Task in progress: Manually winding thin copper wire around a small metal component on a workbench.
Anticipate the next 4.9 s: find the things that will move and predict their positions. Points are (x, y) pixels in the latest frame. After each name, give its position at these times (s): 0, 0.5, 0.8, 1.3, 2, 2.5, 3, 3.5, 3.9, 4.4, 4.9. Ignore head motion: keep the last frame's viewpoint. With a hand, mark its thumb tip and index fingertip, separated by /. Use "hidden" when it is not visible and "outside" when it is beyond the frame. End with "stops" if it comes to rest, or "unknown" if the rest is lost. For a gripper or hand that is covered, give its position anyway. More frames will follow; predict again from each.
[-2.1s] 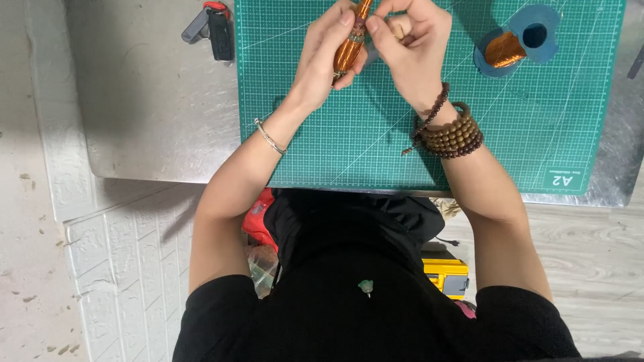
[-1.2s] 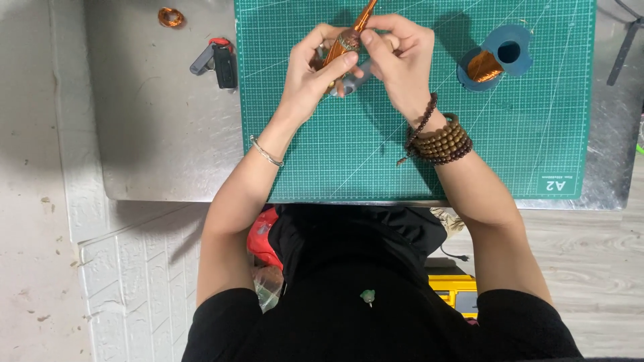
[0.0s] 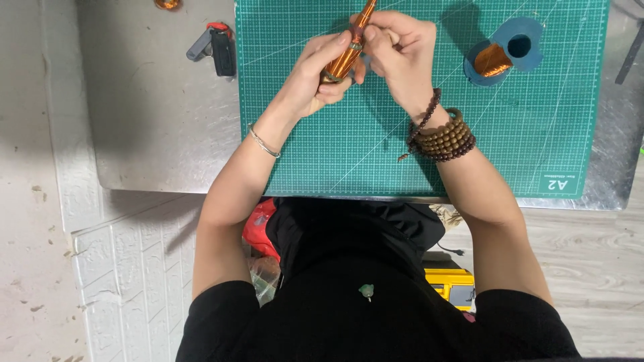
copper-wire-wrapped spindle-shaped metal component: (352, 47) (353, 39) (351, 27) (345, 29) (351, 28) (348, 31) (347, 31) (346, 30) (343, 31) (341, 31) (335, 31)
left hand: (349, 36)/(367, 53) (348, 30)/(362, 35) (351, 28)/(363, 20) (360, 36)/(356, 22) (354, 33)/(364, 27) (363, 41)/(361, 19) (361, 40)/(359, 27) (360, 40)/(359, 26) (358, 40)/(356, 26) (361, 38)/(345, 18) (357, 35)/(337, 6)
right hand: (369, 26)/(354, 20) (372, 20)/(359, 20) (369, 16)/(358, 13) (367, 17)/(358, 19) (368, 16)/(357, 21) (369, 14)/(357, 16) (370, 13)/(358, 16) (371, 18)/(371, 25) (368, 23)/(368, 31) (366, 28)/(364, 31) (366, 29)/(362, 33)

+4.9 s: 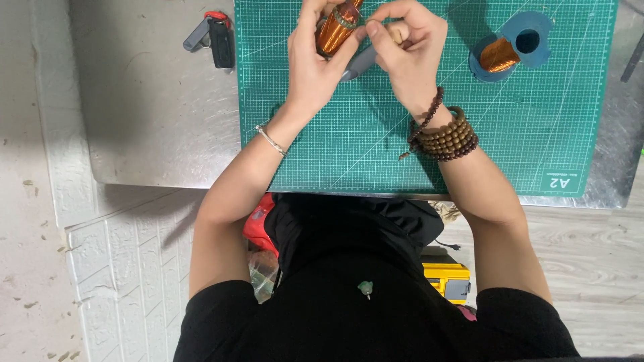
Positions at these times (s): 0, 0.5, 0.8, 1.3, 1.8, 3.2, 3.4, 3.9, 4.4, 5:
left hand: (364, 28)/outside (357, 30)/(345, 3) (351, 27)/(343, 3) (354, 37)/(346, 0) (355, 29)/(341, 2) (356, 30)/(356, 6) (354, 29)/(355, 3) (346, 31)/(356, 29) (348, 28)/(357, 33) (350, 22)/(348, 22)
right hand: (373, 21)/(369, 26) (374, 22)/(369, 27) (370, 27)/(363, 28) (360, 34)/(355, 36) (370, 30)/(363, 29) (379, 14)/(374, 17) (375, 15)/(370, 18) (365, 28)/(358, 29) (362, 29)/(357, 32) (360, 22)/(361, 27)

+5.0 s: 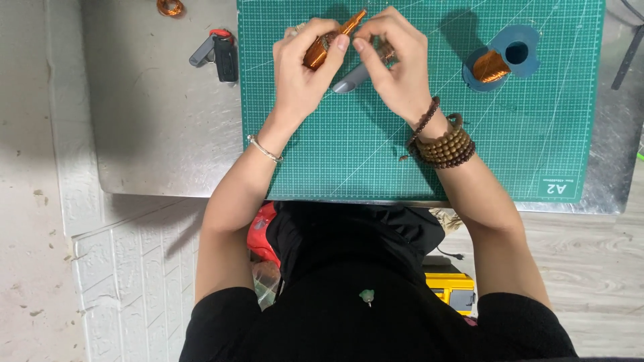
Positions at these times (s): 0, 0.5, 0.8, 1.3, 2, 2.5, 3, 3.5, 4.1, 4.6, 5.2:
copper-wire-wrapped spindle-shaped metal component: (330, 42) (338, 43) (344, 45) (349, 60) (347, 62) (348, 56) (352, 50) (342, 57) (340, 59) (342, 57) (341, 49)
left hand: (346, 38)/(344, 37) (352, 41)/(347, 41) (353, 40)/(356, 53) (349, 44)/(361, 59) (350, 47)/(366, 61) (363, 63)/(365, 51) (350, 44)/(366, 27) (342, 45)/(349, 60) (341, 46)/(352, 59) (343, 43)/(354, 60) (364, 54)/(349, 43)
right hand: (355, 37)/(356, 43) (355, 39)/(364, 49) (361, 44)/(363, 50) (365, 50)/(364, 51) (360, 42)/(362, 52) (367, 39)/(353, 36) (370, 31)/(362, 29) (354, 43)/(347, 41) (352, 45)/(345, 41) (354, 42)/(349, 40) (359, 35)/(354, 41)

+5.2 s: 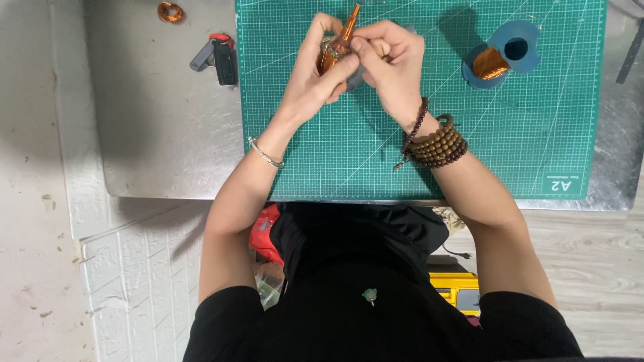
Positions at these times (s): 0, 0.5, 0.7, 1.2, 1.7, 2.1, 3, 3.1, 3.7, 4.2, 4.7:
left hand: (358, 55)/(344, 44) (355, 50)/(357, 28) (351, 49)/(360, 23) (337, 48)/(344, 49) (337, 47)/(338, 56) (354, 56)/(345, 46) (337, 48)/(336, 56) (337, 50)/(335, 57) (340, 46)/(337, 56) (358, 59)/(343, 39) (353, 53)/(353, 30)
right hand: (354, 36)/(350, 42) (364, 29)/(364, 40) (366, 29)/(366, 39) (349, 45)/(350, 51) (350, 45)/(351, 52) (356, 42)/(358, 50) (343, 47)/(349, 57) (342, 48)/(349, 57) (345, 46)/(351, 56) (356, 36)/(360, 49) (361, 35)/(362, 45)

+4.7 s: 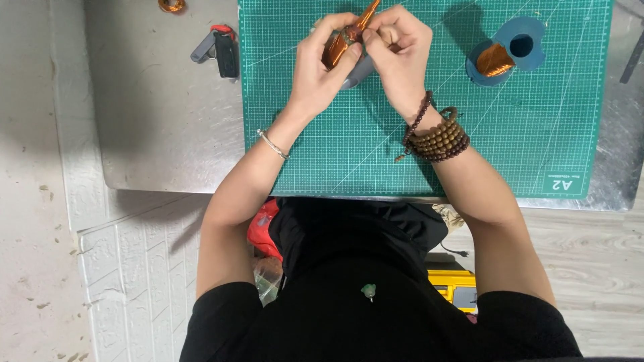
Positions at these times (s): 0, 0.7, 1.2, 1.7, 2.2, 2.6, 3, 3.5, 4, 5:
copper-wire-wrapped spindle-shaped metal component: (347, 37) (344, 39) (336, 46) (336, 46) (337, 46) (338, 48) (336, 48) (336, 49) (344, 54) (347, 52)
left hand: (358, 46)/(358, 22) (351, 42)/(354, 38) (345, 45)/(337, 51) (346, 50)/(334, 52) (346, 46)/(342, 46) (345, 46)/(343, 47) (345, 49)/(341, 49) (345, 48)/(341, 49) (341, 40)/(344, 49) (344, 38)/(342, 52)
right hand: (366, 28)/(367, 39) (360, 31)/(362, 42) (354, 39)/(357, 48) (353, 41)/(357, 51) (353, 41)/(356, 48) (354, 43)/(355, 50) (355, 42)/(354, 50) (356, 45)/(355, 50) (356, 44)/(355, 49) (357, 39)/(359, 48)

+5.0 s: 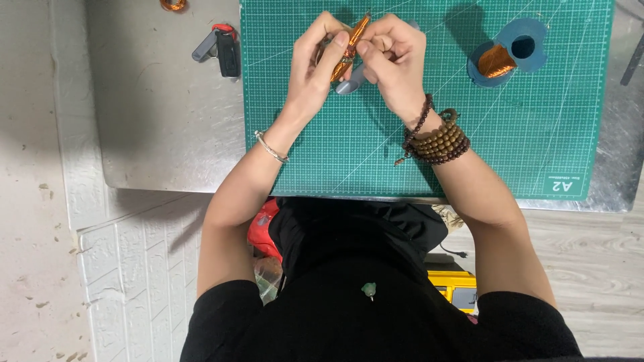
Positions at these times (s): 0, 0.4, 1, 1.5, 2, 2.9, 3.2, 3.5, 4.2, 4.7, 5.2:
copper-wire-wrapped spindle-shaped metal component: (349, 51) (344, 45) (345, 40) (346, 36) (342, 36) (340, 41) (342, 42) (344, 50) (345, 44) (346, 36) (346, 38)
left hand: (347, 37)/(345, 51) (363, 49)/(358, 41) (364, 47)/(354, 26) (354, 34)/(360, 16) (354, 32)/(360, 24) (358, 41)/(355, 27) (360, 45)/(358, 21) (357, 45)/(357, 3) (370, 52)/(351, 30) (365, 41)/(352, 22) (364, 45)/(350, 22)
right hand: (359, 38)/(361, 47) (364, 35)/(364, 43) (364, 26)/(356, 28) (363, 22)/(359, 27) (364, 18)/(389, 52) (361, 24)/(385, 54) (361, 23)/(358, 34) (359, 26)/(350, 26) (359, 28)/(348, 33) (363, 22)/(353, 20) (361, 22)/(354, 26)

